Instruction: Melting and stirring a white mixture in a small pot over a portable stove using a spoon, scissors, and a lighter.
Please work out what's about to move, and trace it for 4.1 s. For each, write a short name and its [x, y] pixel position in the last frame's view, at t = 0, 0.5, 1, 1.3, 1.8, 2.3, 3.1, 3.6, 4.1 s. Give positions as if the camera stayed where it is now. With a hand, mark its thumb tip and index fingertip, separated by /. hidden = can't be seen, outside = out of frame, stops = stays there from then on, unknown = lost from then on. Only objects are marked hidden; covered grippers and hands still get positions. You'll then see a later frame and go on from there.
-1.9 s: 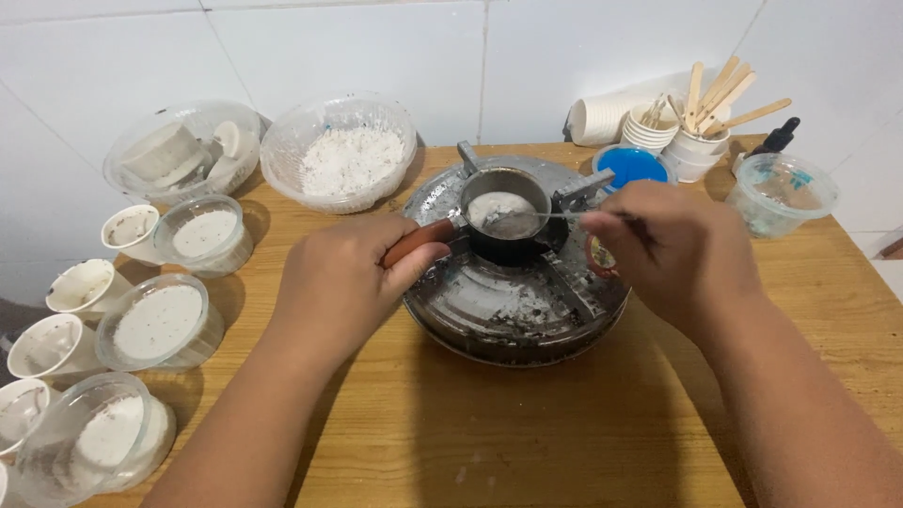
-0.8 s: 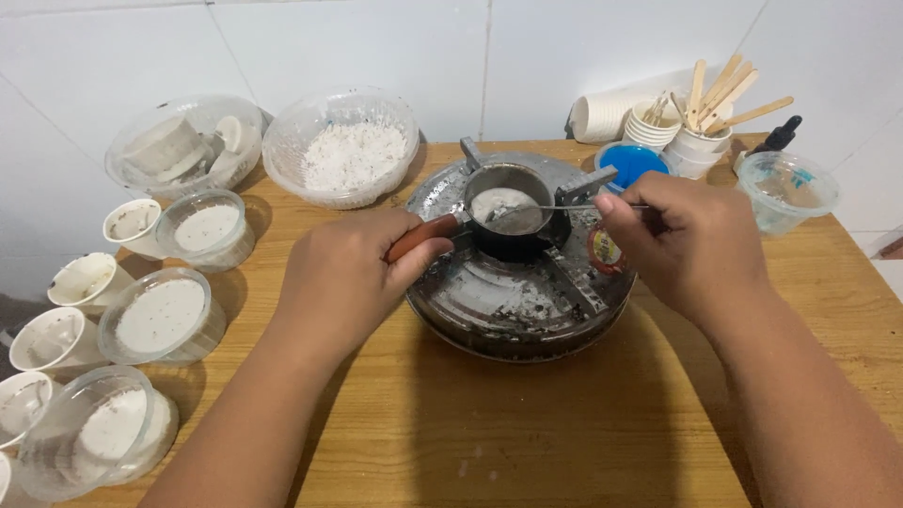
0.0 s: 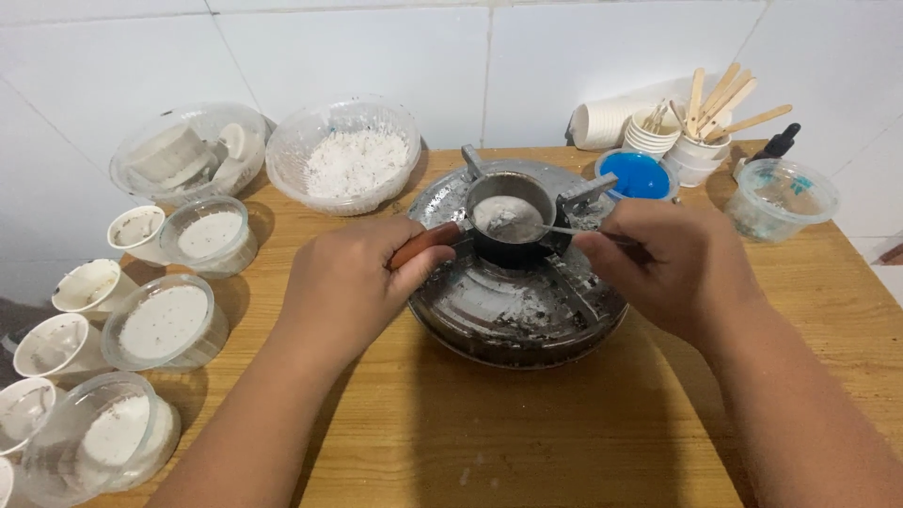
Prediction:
small metal spoon: [570, 231] [572, 219] [574, 218] [577, 214] [594, 191] [573, 208] [576, 222] [594, 219] [583, 206]
left hand: [443, 252]/[416, 262] [444, 252]/[411, 265] [444, 251]/[413, 265] [446, 251]/[411, 266] [444, 250]/[412, 263] [444, 253]/[408, 268] [444, 252]/[441, 232] [446, 255]/[434, 237] [442, 244]/[428, 229]
right hand: [589, 235]/[635, 268] [613, 211]/[660, 251] [616, 210]/[662, 252] [621, 203]/[670, 244] [644, 192]/[665, 249] [612, 215]/[603, 205] [630, 223]/[588, 221] [646, 210]/[614, 223] [652, 213]/[609, 211]

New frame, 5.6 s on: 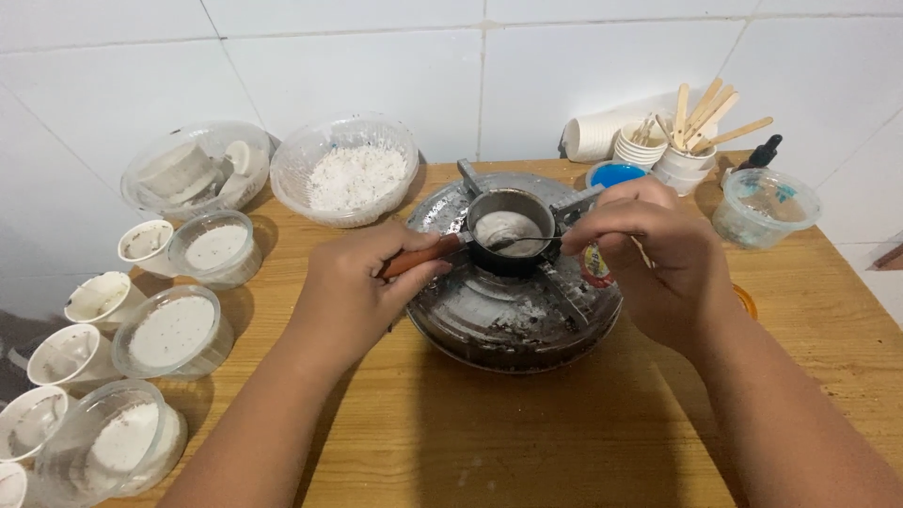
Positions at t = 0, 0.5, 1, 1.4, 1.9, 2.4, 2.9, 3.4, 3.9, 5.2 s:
small metal spoon: [562, 237] [561, 224] [574, 223] [567, 229] [570, 225] [544, 244] [572, 237] [567, 217] [574, 236] [545, 230]
left hand: [441, 268]/[435, 246] [439, 265]/[428, 263] [438, 265]/[428, 263] [438, 265]/[429, 262] [438, 262]/[425, 263] [438, 264]/[429, 261] [437, 263]/[418, 271] stops
right hand: [611, 233]/[572, 246] [598, 219]/[557, 238] [608, 229]/[581, 242] [608, 235]/[575, 243] [603, 227]/[576, 239] [573, 244]/[544, 253] [618, 236]/[581, 251] [596, 217]/[567, 226] [620, 233]/[579, 245] [580, 229]/[545, 240]

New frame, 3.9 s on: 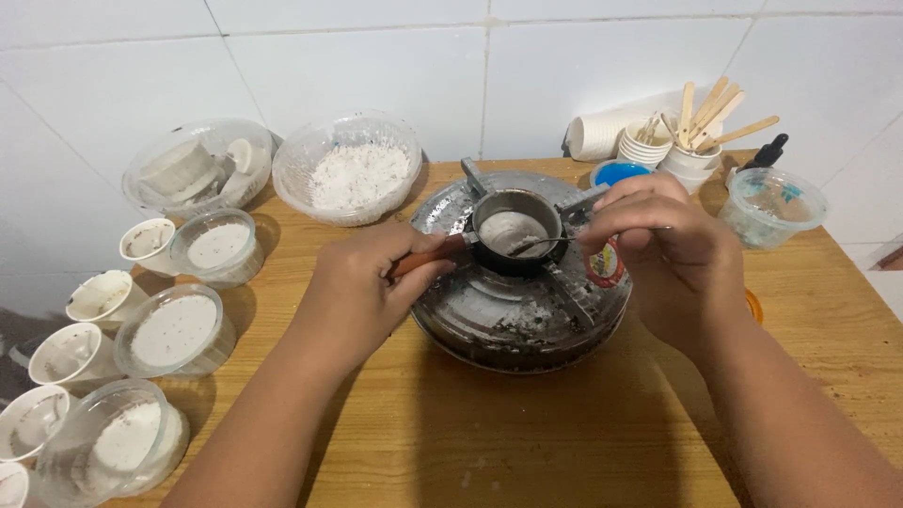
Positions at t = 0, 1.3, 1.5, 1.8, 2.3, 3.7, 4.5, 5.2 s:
small metal spoon: [583, 236] [552, 229] [579, 216] [578, 242] [560, 221] [553, 228] [550, 227] [585, 212]
right hand: [631, 233]/[588, 244] [588, 228]/[553, 239] [609, 217]/[581, 228] [629, 234]/[590, 258] [607, 232]/[565, 233] [589, 235]/[555, 239] [586, 232]/[554, 233] [623, 200]/[596, 217]

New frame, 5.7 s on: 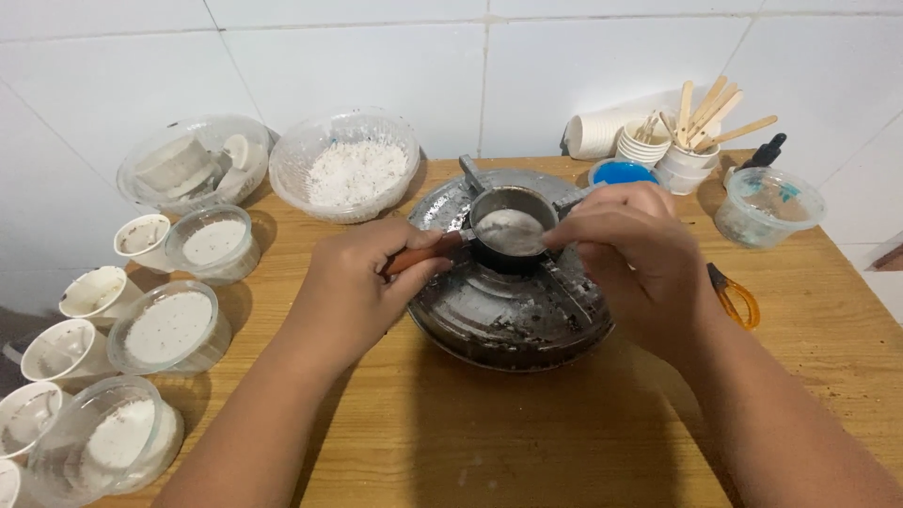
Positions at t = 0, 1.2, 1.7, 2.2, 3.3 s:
small metal spoon: [550, 240] [581, 212] [544, 233] [583, 223] [577, 235]
left hand: [441, 260]/[412, 275] [439, 261]/[427, 262] stops
right hand: [585, 234]/[553, 247] [622, 215]/[584, 224] [580, 239]/[548, 245] [621, 220]/[590, 233] [622, 232]/[587, 247]

